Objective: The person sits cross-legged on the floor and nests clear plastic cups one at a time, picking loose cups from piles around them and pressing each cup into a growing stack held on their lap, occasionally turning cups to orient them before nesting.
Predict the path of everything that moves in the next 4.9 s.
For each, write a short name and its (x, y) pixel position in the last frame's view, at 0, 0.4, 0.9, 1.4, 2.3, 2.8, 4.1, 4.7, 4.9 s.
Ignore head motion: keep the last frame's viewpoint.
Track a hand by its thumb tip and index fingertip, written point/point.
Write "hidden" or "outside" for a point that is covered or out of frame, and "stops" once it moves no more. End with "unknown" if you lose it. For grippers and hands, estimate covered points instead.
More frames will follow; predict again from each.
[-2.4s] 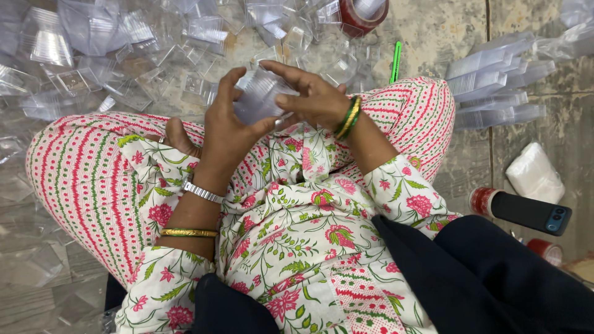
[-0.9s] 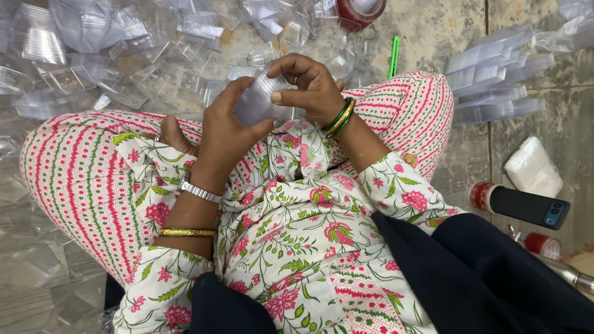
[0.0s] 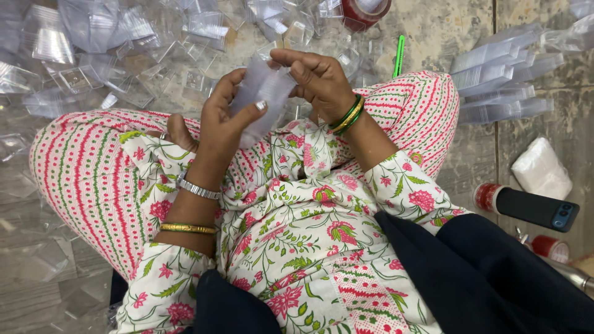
stack of clear plastic cups: (261, 97) (250, 101) (229, 92) (466, 78) hidden hidden hidden hidden hidden
stack of clear plastic cups: hidden hidden hidden hidden hidden hidden (254, 99) (253, 97) (238, 95)
clear plastic cup: hidden hidden hidden hidden hidden hidden hidden (269, 87) (296, 52)
left hand: (261, 106)/(250, 72) (224, 83)/(237, 61) (188, 75)/(213, 57) (162, 72)/(196, 66) (201, 74)/(210, 69) (231, 88)/(231, 77) (263, 107)/(257, 73) (265, 111)/(252, 75) (257, 101)/(233, 72)
right hand: (298, 64)/(276, 53) (286, 68)/(278, 60) (231, 120)/(247, 35) (499, 63)/(482, 56) (465, 8)/(454, 4) (263, 24)/(244, 10) (273, 93)/(262, 89) (280, 84)/(269, 85) (317, 45)/(307, 46)

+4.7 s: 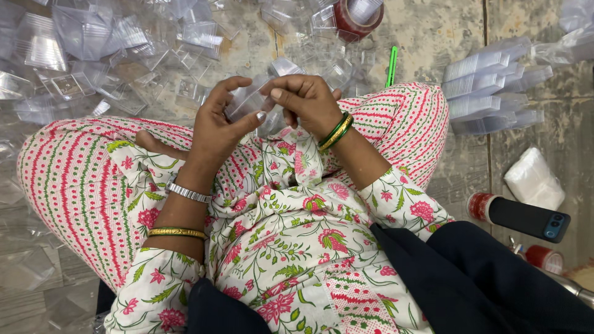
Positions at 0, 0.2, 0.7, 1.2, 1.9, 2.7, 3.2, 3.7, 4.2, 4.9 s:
stack of clear plastic cups: (249, 104) (234, 102) (233, 99) (234, 104) (236, 117) (234, 107) (252, 108) (252, 111) stops
clear plastic cup: (265, 95) (292, 60) (322, 61) hidden hidden hidden hidden hidden hidden hidden
short stack of clear cups: (286, 69) (286, 69) (286, 69) (282, 74) (278, 82) (275, 75) (269, 96) hidden hidden hidden
left hand: (260, 117)/(248, 82) (252, 108)/(229, 79) (224, 81)/(219, 73) (188, 74)/(230, 77) (239, 90)/(232, 90) (257, 100)/(244, 92) (266, 117)/(258, 79) (256, 110)/(257, 82) (262, 105)/(243, 86) (258, 106)/(253, 77)
right hand: (276, 92)/(265, 92) (312, 53)/(302, 54) (318, 64)/(316, 48) (291, 88)/(272, 65) (277, 73)/(277, 58) (279, 95)/(275, 81) (278, 95)/(270, 86) (278, 93)/(268, 88) (281, 88)/(270, 85) (288, 80)/(275, 81)

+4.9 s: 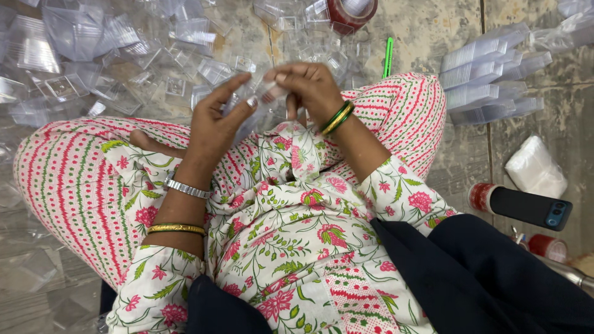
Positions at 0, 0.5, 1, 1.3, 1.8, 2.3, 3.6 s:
stack of clear plastic cups: (245, 111) (208, 99) (204, 97) (202, 95) (204, 95) (239, 110) (220, 98)
clear plastic cup: hidden hidden (280, 93) (279, 89) (249, 89) (260, 69) hidden
left hand: (254, 103)/(248, 74) (195, 74)/(185, 64) (180, 71)/(179, 70) (177, 71)/(177, 69) (172, 71)/(180, 70) (230, 81)/(231, 83) (189, 80)/(189, 74)
right hand: (283, 76)/(270, 78) (276, 100)/(269, 79) (280, 69)/(275, 59) (290, 97)/(277, 84) (263, 90)/(256, 81) (279, 73)/(272, 66) (226, 66)/(237, 76)

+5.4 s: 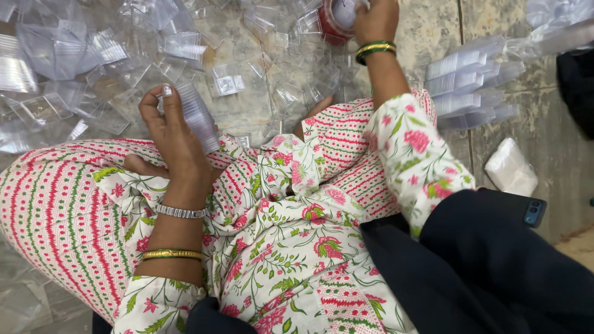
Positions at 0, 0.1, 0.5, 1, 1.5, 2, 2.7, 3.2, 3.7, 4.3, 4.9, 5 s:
stack of clear plastic cups: (196, 117) (201, 119) (206, 114) (204, 114) (198, 112) (218, 117) (214, 106) (216, 114) (223, 126) (239, 120) stops
clear plastic cup: hidden (337, 10) (274, 47) hidden hidden hidden hidden hidden hidden hidden hidden hidden
clear plastic cup: hidden hidden hidden hidden (251, 56) (232, 77) hidden hidden hidden hidden hidden hidden
short stack of clear cups: hidden hidden (184, 44) (184, 44) (184, 44) (184, 44) (193, 42) (269, 89) (255, 67) (250, 91) hidden hidden
left hand: (169, 91)/(166, 88) (172, 90)/(168, 86) (179, 88)/(175, 84) (176, 87)/(174, 85) (165, 87)/(164, 84) (203, 87)/(196, 84) (209, 85)/(183, 69) (191, 81)/(190, 75) (222, 96)/(218, 89) (243, 111)/(233, 74) stops

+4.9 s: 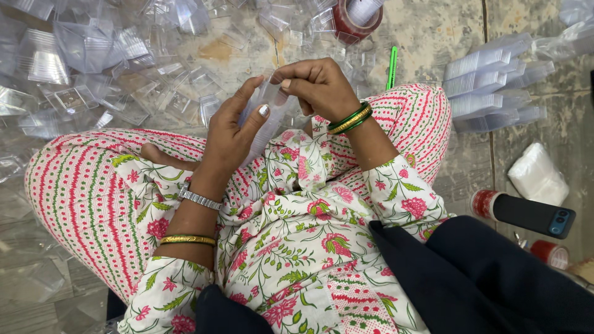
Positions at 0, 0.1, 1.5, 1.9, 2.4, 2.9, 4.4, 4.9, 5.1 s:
stack of clear plastic cups: (260, 119) (259, 118) (224, 118) (224, 113) (227, 105) (399, 38) hidden hidden hidden
green utility knife: (393, 67) (393, 67) (393, 67) (393, 67) (393, 67) hidden (353, 46) (363, 37) (363, 37)
left hand: (265, 112)/(257, 78) (265, 110)/(257, 76) (193, 87)/(231, 85) (186, 87)/(215, 73) (196, 86)/(224, 82) (188, 66)/(211, 64) (201, 112)/(195, 99) (23, 242)/(6, 240) (20, 213)/(2, 215)
right hand: (286, 84)/(275, 81) (286, 86)/(274, 82) (242, 169)/(247, 62) (238, 173)/(249, 66) (236, 158)/(255, 59) (377, 69)/(441, 26) (260, 96)/(264, 49) (284, 2)/outside (268, 34)/outside

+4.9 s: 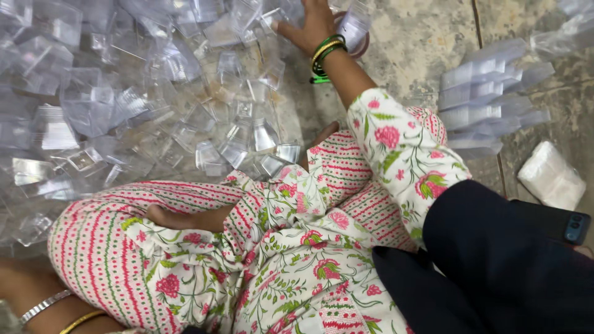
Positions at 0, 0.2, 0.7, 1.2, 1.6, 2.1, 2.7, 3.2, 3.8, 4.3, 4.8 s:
short stack of clear cups: hidden hidden hidden hidden hidden (208, 99) (213, 100) (240, 166) (230, 223) (248, 223) (246, 227)
left hand: (51, 277)/(35, 276) (45, 251)/(30, 253) (94, 140)/(64, 129) (138, 232)/(96, 209) (153, 269)/(117, 256) (128, 238)/(99, 223) (170, 235)/(152, 217) (244, 204)/(214, 154) (239, 243)/(222, 207) (256, 250)/(236, 215) (257, 249)/(242, 217)
right hand: (271, 24)/outside (259, 56)/outside (237, 112)/(232, 55) (231, 74)/(217, 56) (200, 123)/(191, 85) (247, 128)/(233, 116) (223, 96)/(210, 84) (247, 150)/(233, 149) (256, 209)/(247, 204) (267, 222)/(258, 211) (267, 223)/(260, 213)

